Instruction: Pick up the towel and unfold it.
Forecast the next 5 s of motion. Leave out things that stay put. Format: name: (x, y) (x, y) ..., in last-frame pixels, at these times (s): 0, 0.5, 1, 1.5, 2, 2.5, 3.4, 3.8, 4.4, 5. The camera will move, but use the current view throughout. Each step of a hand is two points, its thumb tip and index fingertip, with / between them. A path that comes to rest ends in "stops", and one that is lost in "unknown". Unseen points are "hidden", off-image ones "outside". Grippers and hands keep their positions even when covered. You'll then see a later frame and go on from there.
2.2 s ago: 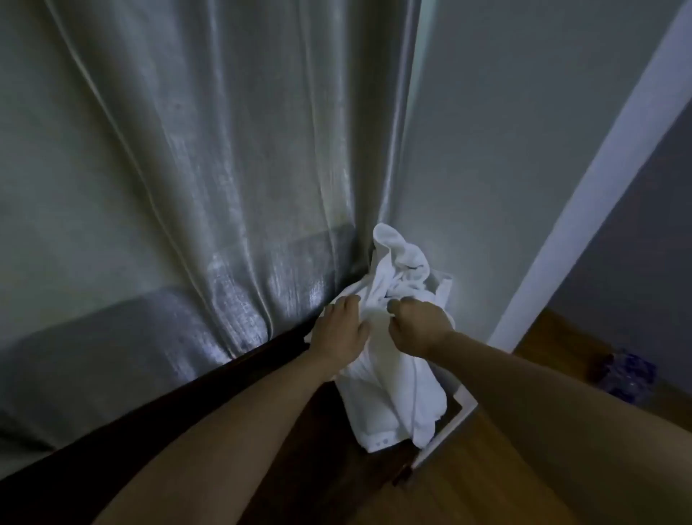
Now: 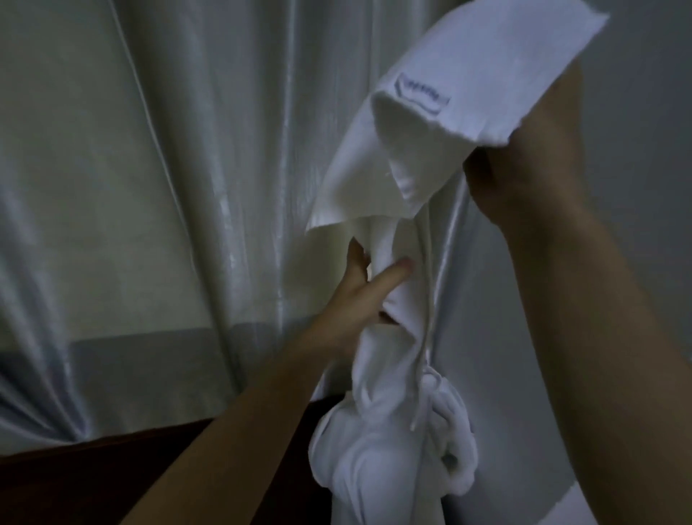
white towel with small logo: (416, 189) (254, 193) (119, 249) (98, 331) (102, 390) (171, 423) (41, 427) (47, 418) (64, 335) outside
left hand: (406, 257)/(379, 228) (226, 179)/(249, 191) (114, 204)/(118, 182) (100, 293)/(106, 256) (114, 287)/(121, 245) (120, 291)/(125, 254) outside outside outside outside

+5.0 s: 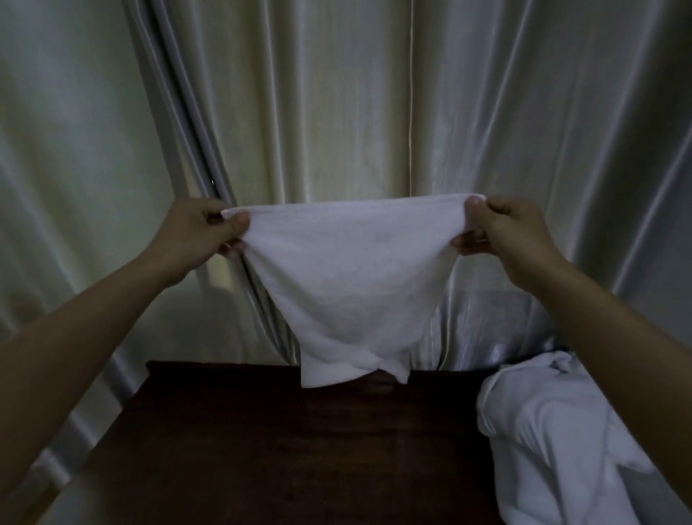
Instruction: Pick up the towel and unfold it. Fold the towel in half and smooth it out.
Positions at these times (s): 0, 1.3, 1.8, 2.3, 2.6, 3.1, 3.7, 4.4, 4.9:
white towel with small logo: (355, 281) (345, 455) (358, 462) (359, 462) (360, 461) (360, 456) (359, 450) (337, 381) (330, 319)
left hand: (243, 218)/(244, 224) (290, 399)/(292, 401) (315, 390)/(312, 396) (320, 385)/(317, 390) (323, 384)/(321, 386) (316, 382)/(312, 384) (310, 379)/(308, 377) (271, 336)/(267, 341) (254, 277)/(253, 281)
right hand: (471, 200)/(457, 214) (427, 408)/(426, 419) (415, 400)/(417, 408) (410, 395)/(413, 404) (416, 396)/(418, 400) (416, 398)/(417, 397) (417, 391)/(420, 385) (421, 337)/(420, 339) (425, 282)/(420, 282)

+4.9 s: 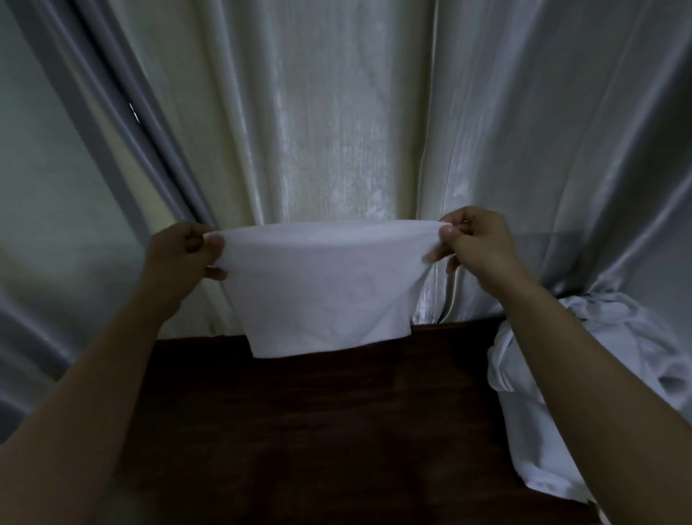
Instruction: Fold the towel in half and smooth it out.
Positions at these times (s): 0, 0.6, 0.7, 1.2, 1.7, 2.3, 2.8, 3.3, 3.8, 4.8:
white towel with small logo: (328, 287) (313, 272) (310, 274) (335, 321) (327, 290) (308, 297) (316, 303) (306, 303) (337, 310) (342, 268)
left hand: (216, 237)/(215, 243) (221, 192)/(232, 191) (247, 186)/(257, 190) (364, 243)/(360, 231) (324, 212)/(327, 205) (297, 196)/(299, 191) (291, 216)/(288, 216) (328, 228)/(328, 226) (352, 226)/(349, 228) (227, 214)/(241, 218)
right hand: (447, 231)/(443, 232) (422, 211)/(423, 213) (409, 213)/(411, 215) (352, 225)/(348, 224) (394, 259)/(402, 270) (362, 343)/(371, 357) (401, 329)/(400, 344) (410, 278)/(408, 273) (344, 223)/(343, 226) (450, 190)/(447, 194)

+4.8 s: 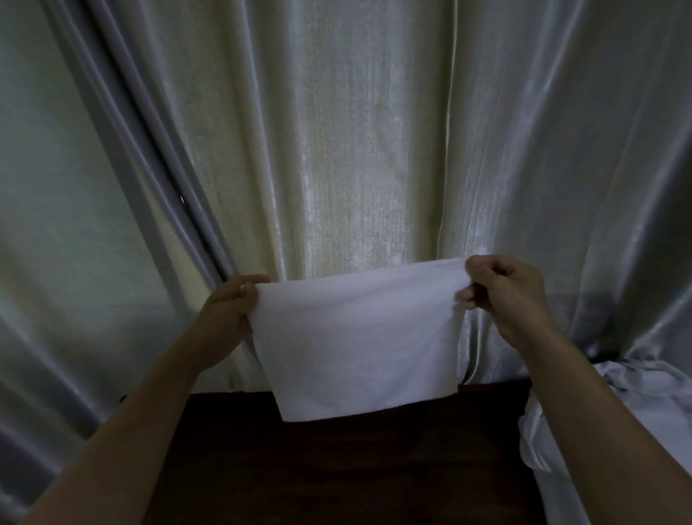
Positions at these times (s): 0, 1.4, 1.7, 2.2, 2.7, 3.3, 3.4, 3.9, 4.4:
white towel with small logo: (362, 339) (355, 520) outside (358, 499) (358, 492) (354, 496) stops
left hand: (254, 284)/(267, 287) outside outside (277, 461)/(278, 465) (286, 452)/(275, 453) (330, 499)/(314, 452) (322, 495)/(307, 449) (355, 502)/(344, 458) (341, 517)/(319, 467)
right hand: (468, 262)/(466, 265) outside outside (439, 455)/(438, 466) (423, 443)/(430, 438) (378, 494)/(382, 450) (389, 489)/(393, 449) (362, 491)/(362, 454) (368, 520)/(368, 469)

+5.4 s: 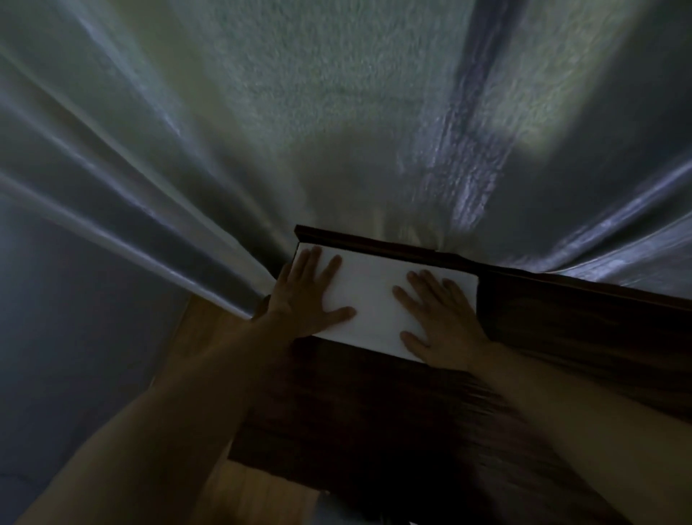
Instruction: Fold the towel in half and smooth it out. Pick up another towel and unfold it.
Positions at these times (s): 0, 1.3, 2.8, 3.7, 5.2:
white towel with small logo: (376, 303) (388, 293) stops
left hand: (353, 307)/(334, 253) (357, 308)/(333, 251) outside outside outside
right hand: (404, 333)/(401, 286) (413, 334)/(423, 280) outside outside outside

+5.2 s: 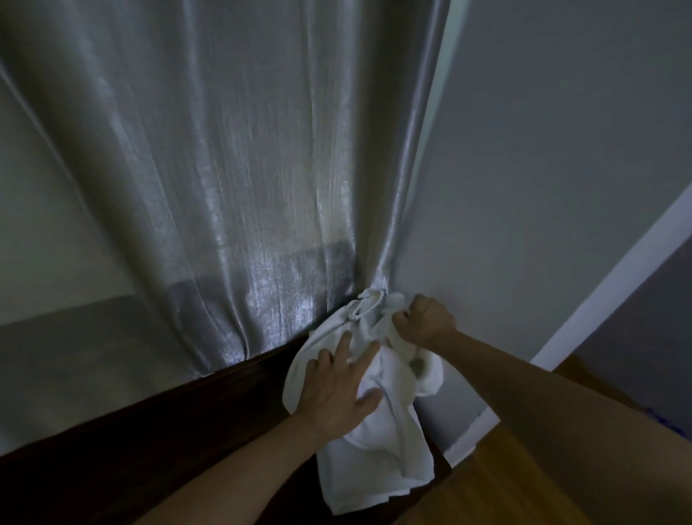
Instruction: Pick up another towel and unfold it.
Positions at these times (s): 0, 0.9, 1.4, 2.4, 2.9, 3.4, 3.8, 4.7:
plain white towel: (411, 336) (443, 201) (450, 151) (347, 128) (212, 83) outside outside outside
left hand: (381, 391)/(376, 341) (398, 384)/(361, 333) (402, 334)/(379, 314) (309, 60)/(321, 65) outside outside outside outside
right hand: (398, 311)/(414, 312) (462, 75)/(483, 70) outside outside outside outside outside (1, 6)/(20, 42)

